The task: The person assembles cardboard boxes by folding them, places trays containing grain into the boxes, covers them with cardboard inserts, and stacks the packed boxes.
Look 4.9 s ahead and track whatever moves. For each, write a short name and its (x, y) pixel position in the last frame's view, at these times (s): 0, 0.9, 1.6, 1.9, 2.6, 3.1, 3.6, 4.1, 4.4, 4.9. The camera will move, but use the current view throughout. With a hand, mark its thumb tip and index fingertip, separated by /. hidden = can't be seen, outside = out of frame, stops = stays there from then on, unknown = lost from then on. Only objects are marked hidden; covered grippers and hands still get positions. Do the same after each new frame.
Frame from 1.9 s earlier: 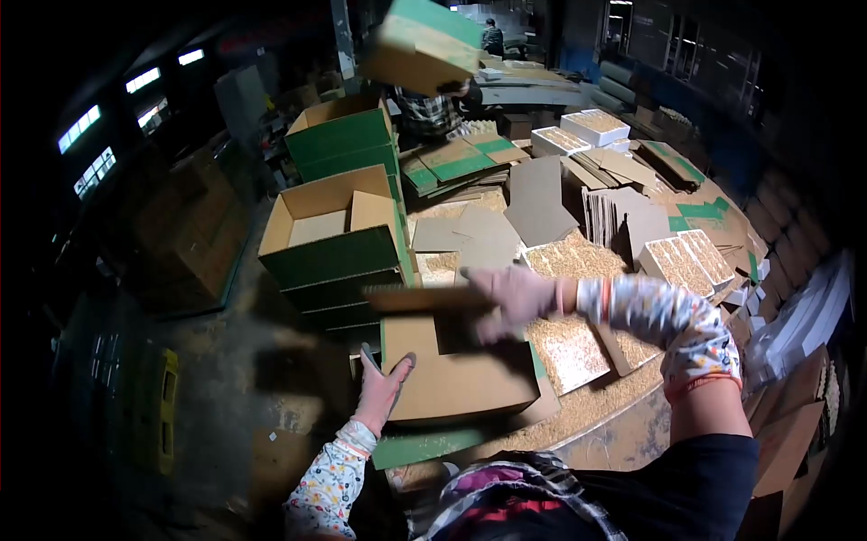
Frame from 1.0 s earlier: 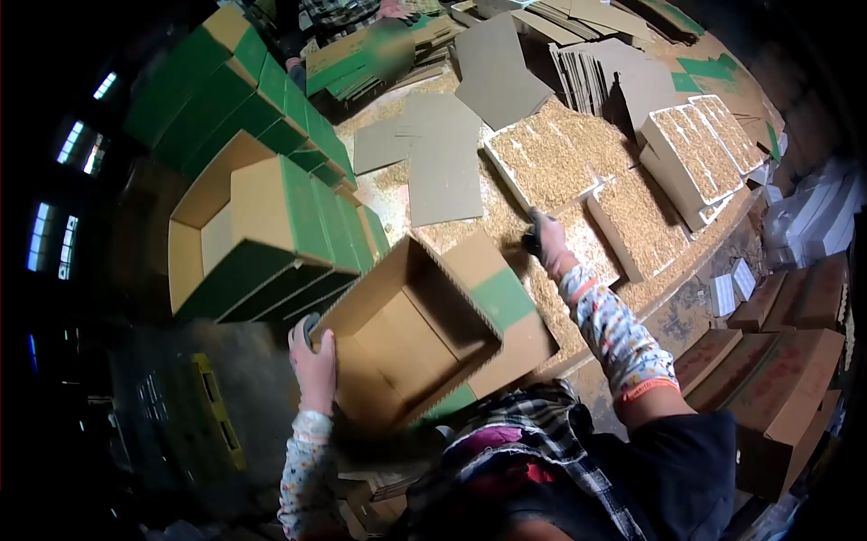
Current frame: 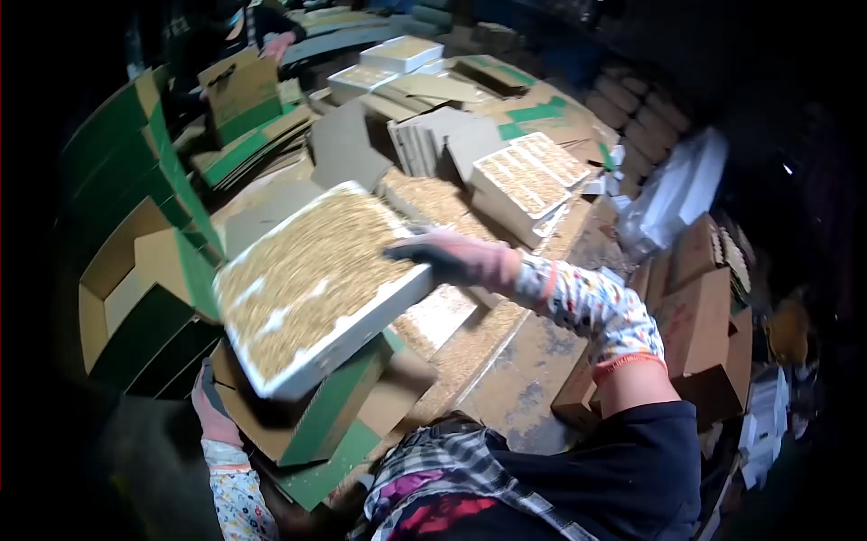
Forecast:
green and brown cardboard box: (309, 403) (305, 367) (292, 379) (290, 377) (266, 221) (110, 274) (104, 279) stops
green and brown cardboard box: (363, 436) (363, 436) (363, 436) (363, 436) (363, 436) (363, 436) (385, 360) (400, 284) (387, 260) (390, 300)
white foam tray of grain: (322, 284) (300, 369) hidden hidden hidden hidden hidden hidden hidden hidden
cardboard insert sheet: (282, 207) (290, 223) (282, 381) (295, 378) (266, 188) (115, 264) (100, 284) hidden hidden hidden
left hand: (212, 364)/(229, 347) (226, 380)/(221, 377) (282, 403)/(261, 372) (243, 374)/(242, 360) (106, 381)/(92, 365) (132, 403)/(140, 392) (286, 405)/(299, 389) (284, 320)/(276, 319) (330, 276)/(310, 275) (389, 321)/(310, 314)
right hand: (398, 259)/(389, 266) (301, 276)/(327, 242) (362, 400)/(319, 391) (320, 305)/(301, 292) (369, 242)/(371, 196) (163, 229)/(161, 232) (426, 294)/(436, 277) (471, 181)/(476, 177) (451, 190)/(447, 169) (429, 223)/(428, 222)

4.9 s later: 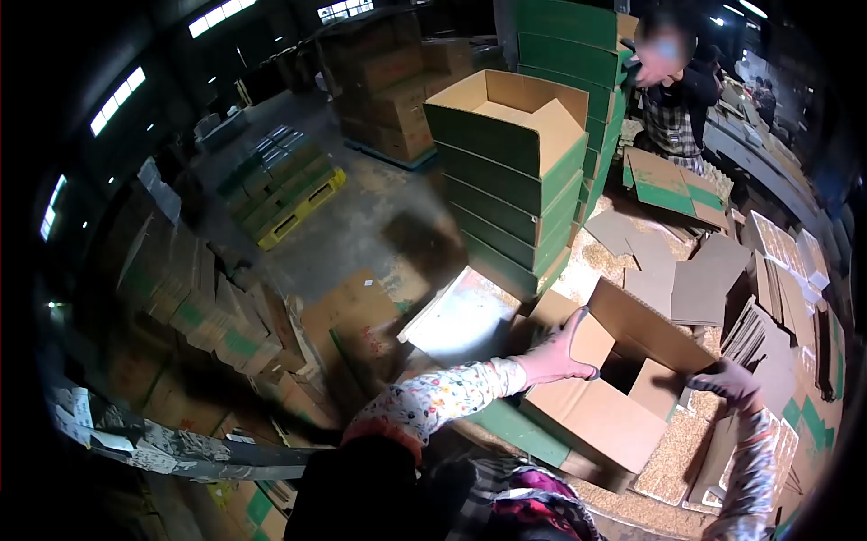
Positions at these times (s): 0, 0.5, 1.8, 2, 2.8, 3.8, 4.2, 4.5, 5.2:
green and brown cardboard box: (616, 379) (641, 380) (618, 365) (617, 364) (602, 382) (609, 382) (611, 380) (625, 357) (534, 114)
white foam tray of grain: (757, 457) (757, 457) (719, 405) (725, 357) (604, 386) hidden hidden hidden hidden
cardboard insert sheet: hidden hidden hidden hidden (788, 388) (604, 376) (612, 386) (617, 367) hidden
left hand: (603, 380)/(584, 313) (606, 361)/(590, 365) (591, 291)/(592, 291) (595, 279)/(601, 286) (584, 323)/(587, 305) (590, 422)/(592, 409) (576, 362)/(550, 345) (588, 329)/(578, 338) (424, 127)/(433, 130)
right hand: (692, 378)/(691, 378) (709, 411)/(695, 387) (705, 469)/(736, 453) (737, 424)/(759, 398) (748, 377)/(770, 378) (643, 388)/(670, 343) (669, 404)/(666, 390) (664, 387)/(658, 382) (601, 167)/(610, 164)

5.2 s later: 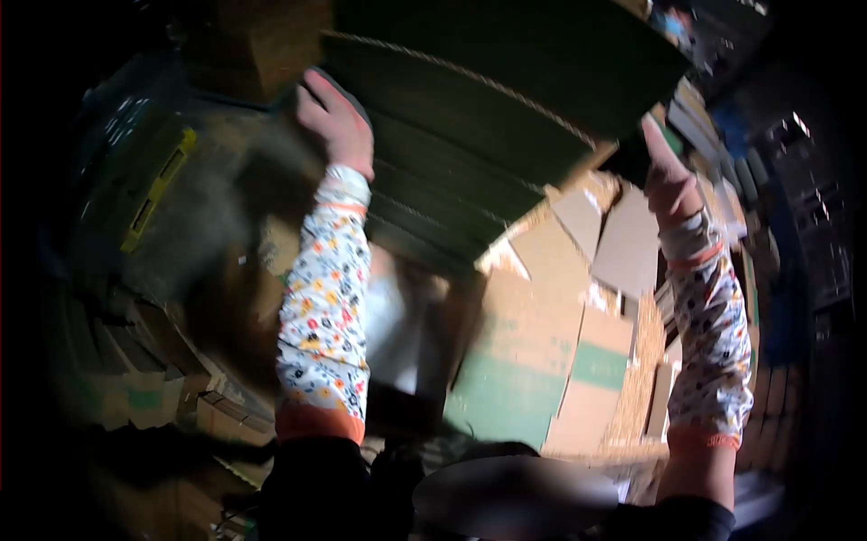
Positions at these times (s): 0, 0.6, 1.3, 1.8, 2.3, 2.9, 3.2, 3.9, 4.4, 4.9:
green and brown cardboard box: (508, 54) (481, 17) stops
green and brown cardboard box: (542, 372) (602, 358) (637, 420) (621, 420) (627, 412) (602, 378) (594, 377) (589, 385) (609, 378) (663, 408)
white foam tray of grain: (676, 398) (676, 398) (676, 398) (676, 398) (676, 398) (675, 398) (682, 395) (585, 362) (571, 393) (571, 393)
cardboard insert sheet: hidden hidden hidden hidden hidden (702, 336) (702, 336) (702, 336) (706, 327) (659, 378)
left hand: (312, 74)/(326, 76) (547, 329)/(514, 306) (632, 435)/(612, 415) (607, 401)/(579, 346) (544, 423)/(554, 394) (593, 331)/(593, 311) (582, 330)/(582, 305) (586, 324)/(586, 311) (596, 336)/(588, 310) (648, 390)/(673, 350)
right hand: (616, 162)/(610, 146) (667, 369)/(660, 354) (686, 377)/(699, 353) (687, 394)/(684, 369) (693, 406)/(676, 385) (679, 427)/(671, 431) (670, 432)/(683, 422) (652, 397)/(652, 388) (678, 330)/(700, 337) (689, 377)/(682, 365)

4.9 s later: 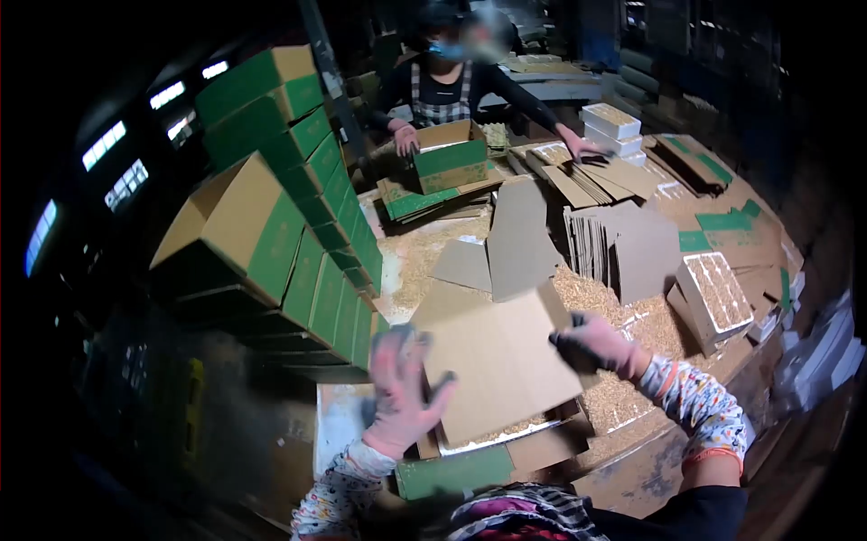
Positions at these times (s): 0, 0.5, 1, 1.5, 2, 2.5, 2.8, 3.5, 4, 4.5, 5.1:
green and brown cardboard box: (501, 406) (501, 406) (472, 392) (246, 144) hidden hidden hidden hidden (212, 195) stops
green and brown cardboard box: (488, 467) (488, 467) (488, 467) (488, 467) (488, 467) (458, 391) (475, 391) (475, 423) (451, 394) (450, 381) (480, 409)
white foam tray of grain: (610, 377) (610, 377) (610, 377) (610, 377) (610, 377) (610, 377) (610, 377) (610, 377) (610, 377) (610, 377) (527, 338)
cardboard insert sheet: (499, 362) (489, 389) (472, 396) hidden hidden hidden hidden hidden hidden hidden hidden
left hand: (451, 386)/(421, 342) (467, 393)/(465, 365) (435, 393)/(430, 390) (167, 284)/(162, 281) (234, 338)/(222, 338) (349, 372)/(345, 366) (419, 412)/(410, 398) (433, 408)/(397, 389) (392, 411)/(382, 394) (385, 358)/(377, 341) (409, 326)/(423, 319)
right hand: (556, 335)/(549, 327) (527, 366)/(517, 347) (523, 375)/(528, 347) (374, 157)/(364, 160) (419, 294)/(432, 274) (589, 314)/(586, 307) (558, 320)/(572, 299) (515, 438)/(520, 386) (519, 399)/(527, 367) (624, 402)/(627, 399) (590, 345)/(580, 323)

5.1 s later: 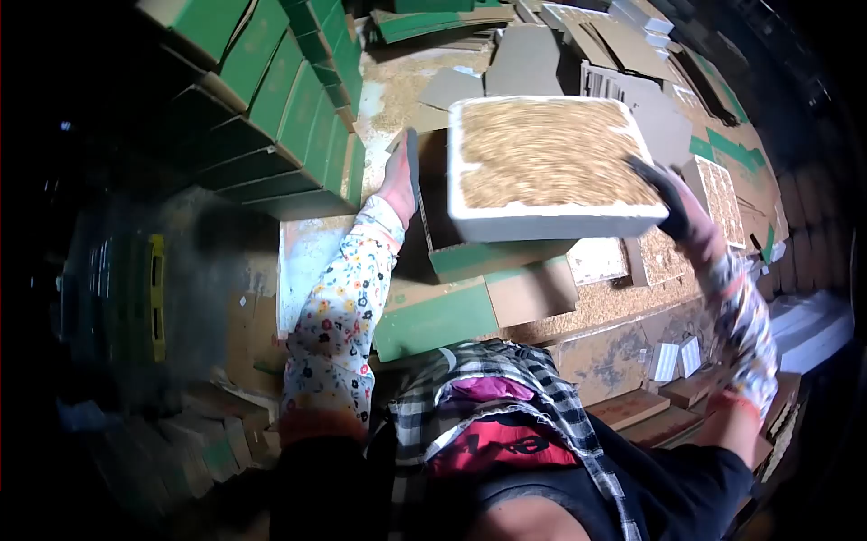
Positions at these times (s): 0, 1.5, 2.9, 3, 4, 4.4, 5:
green and brown cardboard box: (242, 107) (242, 107) (242, 107) (242, 107) (234, 136) (255, 123) (272, 71)
green and brown cardboard box: (208, 68) (208, 68) (208, 68) (208, 68) (212, 92) (240, 96) (251, 25)
green and brown cardboard box: (172, 20) (172, 20) (172, 20) (172, 20) (184, 59) (229, 62) outside
green and brown cardboard box: (481, 243) (484, 207) (494, 145) outside hidden hidden hidden
green and brown cardboard box: (467, 304) (467, 304) (467, 304) (467, 304) (467, 304) (467, 304) (470, 281)
cardboard insert sheet: hidden (488, 198) (474, 137) hidden hidden hidden hidden
cardboard insert sheet: hidden (546, 159) (586, 105) stops
stack of green cardboard boxes: (298, 162) (298, 162) (298, 162) (298, 162) (289, 175) (290, 161) (316, 132)
left hand: (403, 135)/(420, 131) (488, 241)/(476, 168) (334, 173)/(335, 167) (139, 138)/(103, 144) (243, 205)/(255, 185) (251, 164)/(246, 166) (388, 234)/(391, 233)
right hand: (633, 188)/(619, 163) (546, 195)/(560, 205) (575, 171)/(562, 155) (626, 92)/(601, 66) outside outside (559, 251)/(573, 238)

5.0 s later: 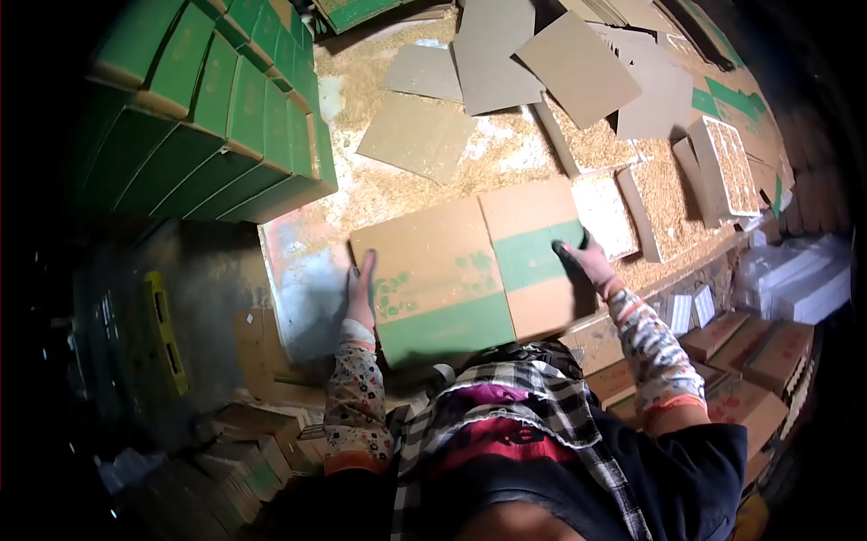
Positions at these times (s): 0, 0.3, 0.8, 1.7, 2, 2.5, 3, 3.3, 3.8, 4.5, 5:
green and brown cardboard box: (471, 273) (539, 248) (588, 225) (579, 244) (541, 250) (541, 247) (564, 283) (546, 241) (556, 238) (572, 245) (545, 243)
white foam tray of grain: (727, 168) (727, 168) (727, 168) (727, 168) (727, 168) (735, 167) (620, 194) (550, 238) (564, 235) hidden hidden
cardboard insert sheet: (578, 68) (578, 68) (578, 68) (578, 68) (578, 68) (578, 68) (578, 68) (578, 68) (562, 71) (539, 234) (536, 230)
left hand: (373, 260)/(377, 253) (451, 227)/(424, 212) (524, 242)/(493, 219) (545, 264)/(531, 242) (440, 293)/(425, 266) (493, 216)/(478, 190) (475, 170)/(490, 164) (463, 205)/(459, 187) (499, 203)/(476, 190) (547, 278)/(543, 245) (498, 247)/(469, 250)
right hand: (564, 244)/(578, 223) (646, 196)/(640, 180) (695, 174)/(673, 157) (672, 245)/(655, 203) (616, 238)/(622, 199) (732, 196)/(733, 192) (713, 221)/(694, 203) (622, 264)/(639, 233) (619, 80)/(625, 61) (604, 258)/(580, 234) (601, 213)/(586, 200)

